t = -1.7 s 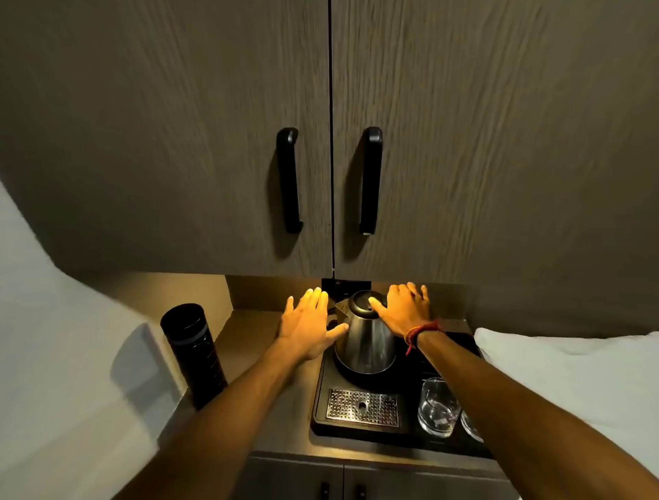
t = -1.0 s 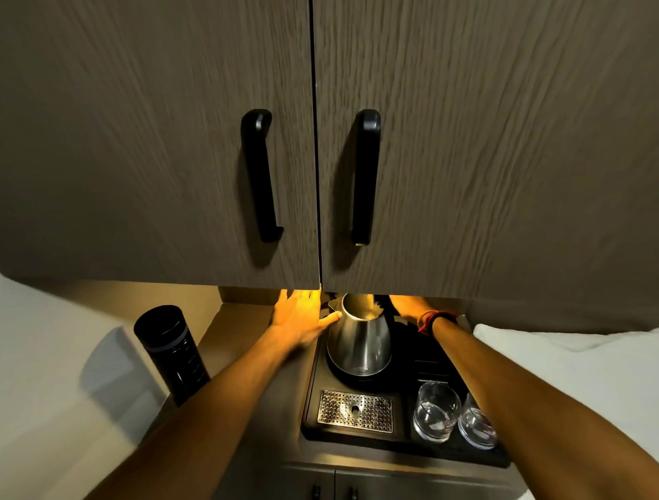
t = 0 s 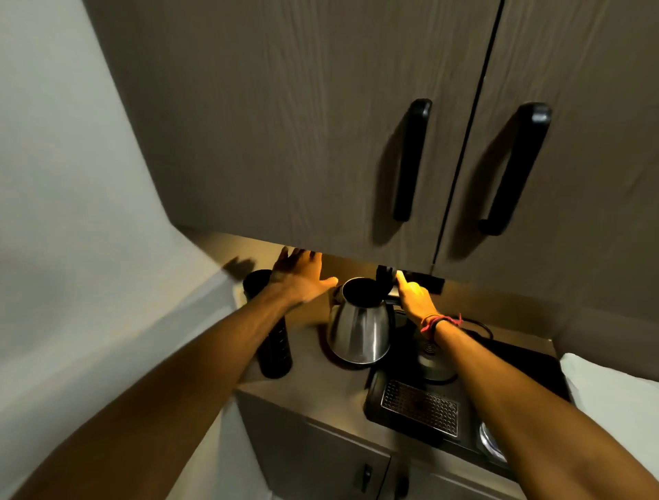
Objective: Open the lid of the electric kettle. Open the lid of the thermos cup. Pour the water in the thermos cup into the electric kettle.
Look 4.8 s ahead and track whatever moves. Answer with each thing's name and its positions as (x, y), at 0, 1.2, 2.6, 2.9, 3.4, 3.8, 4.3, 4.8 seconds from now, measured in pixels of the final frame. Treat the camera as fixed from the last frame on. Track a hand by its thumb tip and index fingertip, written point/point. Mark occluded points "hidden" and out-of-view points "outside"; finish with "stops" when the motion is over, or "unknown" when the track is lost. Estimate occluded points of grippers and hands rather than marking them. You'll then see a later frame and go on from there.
stainless steel electric kettle: (360, 325) (330, 334) stops
round black thermos lid: (257, 281) (268, 283) (333, 390) (327, 392) stops
left hand: (334, 279)/(316, 245) (280, 301)/(270, 267) (344, 399)/(331, 359) (297, 299)/(261, 273) (289, 330)/(268, 306) (303, 333)/(283, 308) (303, 336)/(283, 304) (299, 336)/(282, 305)
right hand: (400, 292)/(404, 273) (358, 290)/(368, 274) (359, 292)/(368, 279) (358, 292)/(368, 279) (358, 296)/(367, 280) (357, 291)/(368, 281) stops

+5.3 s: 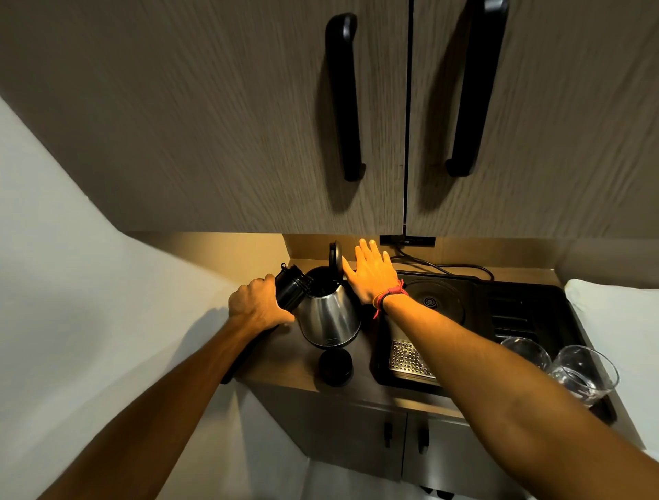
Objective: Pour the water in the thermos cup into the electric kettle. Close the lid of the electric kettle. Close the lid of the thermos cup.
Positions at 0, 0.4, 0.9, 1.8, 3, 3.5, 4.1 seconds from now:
stainless steel electric kettle: (328, 309) (328, 309) (328, 309) (322, 311) (316, 323) stops
tall black thermos cup: (269, 316) (268, 316) (276, 311) (251, 327) (251, 327) (248, 337) (246, 331)
round black thermos lid: (335, 366) (335, 366) (335, 366) (335, 366) (326, 370) (252, 273) (232, 280)
left hand: (290, 318)/(269, 287) (289, 318)/(268, 287) (301, 305)/(272, 284) (263, 286)/(220, 262) (307, 361)/(297, 322) (239, 315)/(217, 287) (238, 330)/(237, 314)
right hand: (343, 259)/(360, 246) (343, 260)/(360, 248) (345, 266)/(357, 255) (314, 275)/(334, 263) (316, 387)/(313, 353) (238, 297)/(242, 259) (219, 308)/(215, 271)

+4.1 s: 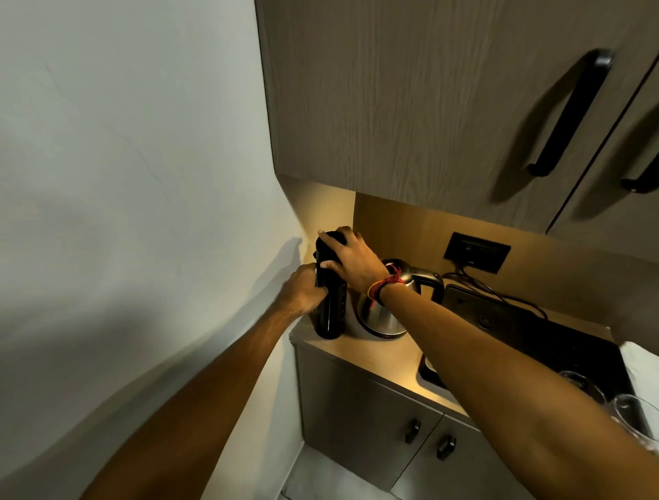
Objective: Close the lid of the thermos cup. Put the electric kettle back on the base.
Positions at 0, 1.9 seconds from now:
stainless steel electric kettle: (388, 306) (474, 282)
tall black thermos cup: (329, 292) (332, 271)
left hand: (325, 288)/(325, 275) (494, 285)/(461, 254)
right hand: (322, 263)/(324, 232) (529, 274)/(530, 282)

